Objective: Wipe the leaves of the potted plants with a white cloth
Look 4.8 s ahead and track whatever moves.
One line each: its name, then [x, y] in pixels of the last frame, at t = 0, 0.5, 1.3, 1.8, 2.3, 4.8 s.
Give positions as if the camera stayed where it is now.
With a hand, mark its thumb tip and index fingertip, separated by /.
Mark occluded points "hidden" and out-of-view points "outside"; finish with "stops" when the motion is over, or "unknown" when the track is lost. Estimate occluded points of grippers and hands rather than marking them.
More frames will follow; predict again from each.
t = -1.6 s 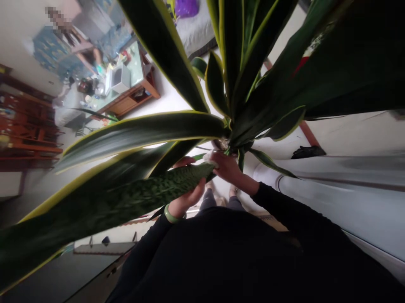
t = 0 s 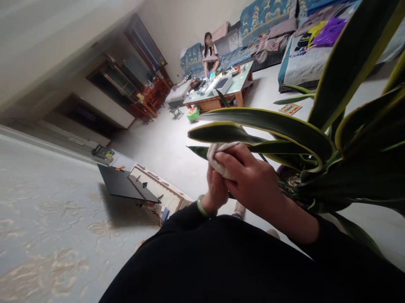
white cloth: [220, 157] [224, 160] [293, 154] [235, 126] [239, 132] [347, 187]
right hand: [220, 169]/[211, 157] [231, 171]/[217, 158] [296, 168]/[285, 150] [237, 152]/[223, 132] [238, 150]/[223, 134] [352, 194]/[401, 182]

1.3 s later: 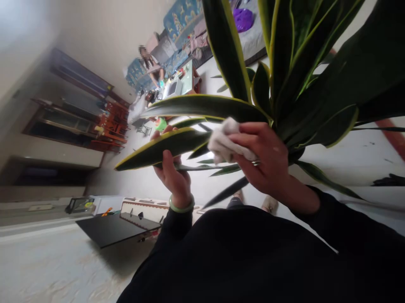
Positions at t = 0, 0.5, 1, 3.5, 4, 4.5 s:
white cloth: [225, 141] [170, 138] [173, 143] [287, 143] [307, 129] [323, 121]
left hand: [167, 149]/[153, 126] [167, 152]/[161, 126] [168, 144]/[169, 125] unknown
right hand: [233, 152]/[218, 141] [182, 159]/[163, 147] [178, 159]/[161, 150] [291, 148]/[313, 125] [305, 137]/[326, 113] [327, 134]/[341, 111]

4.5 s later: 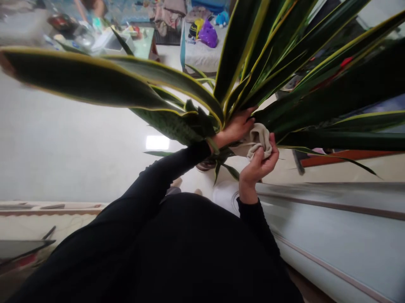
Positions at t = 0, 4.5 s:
white cloth: [258, 141] [221, 143]
left hand: [253, 116]/[257, 111] [238, 114]/[235, 109]
right hand: [259, 150]/[266, 138] [222, 143]/[222, 140]

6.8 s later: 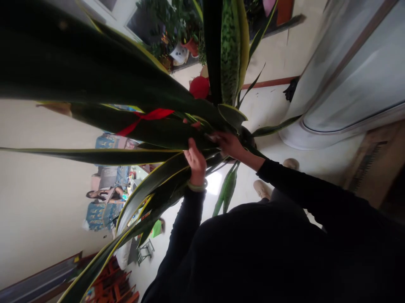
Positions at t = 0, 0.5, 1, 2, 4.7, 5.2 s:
white cloth: [214, 139] [225, 146] [234, 151] [209, 132] hidden [229, 137]

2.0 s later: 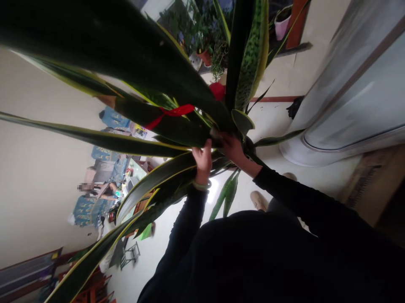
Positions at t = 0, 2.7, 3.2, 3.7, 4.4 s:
white cloth: [216, 136] hidden [238, 140] [216, 134] [184, 130]
left hand: [209, 136]/[205, 132] [208, 139]/[208, 130] [198, 138]/[205, 127] [219, 149]/[210, 133] [187, 138]/[187, 130]

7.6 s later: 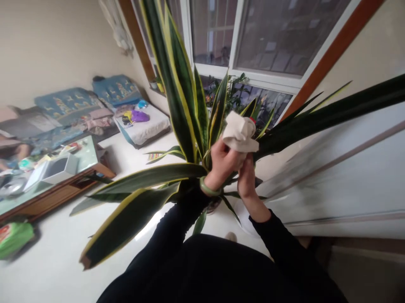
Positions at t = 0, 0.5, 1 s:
white cloth: [239, 134] [235, 135] [208, 163]
left hand: [241, 139]/[238, 145] [217, 150]/[210, 132] [202, 136]/[197, 126]

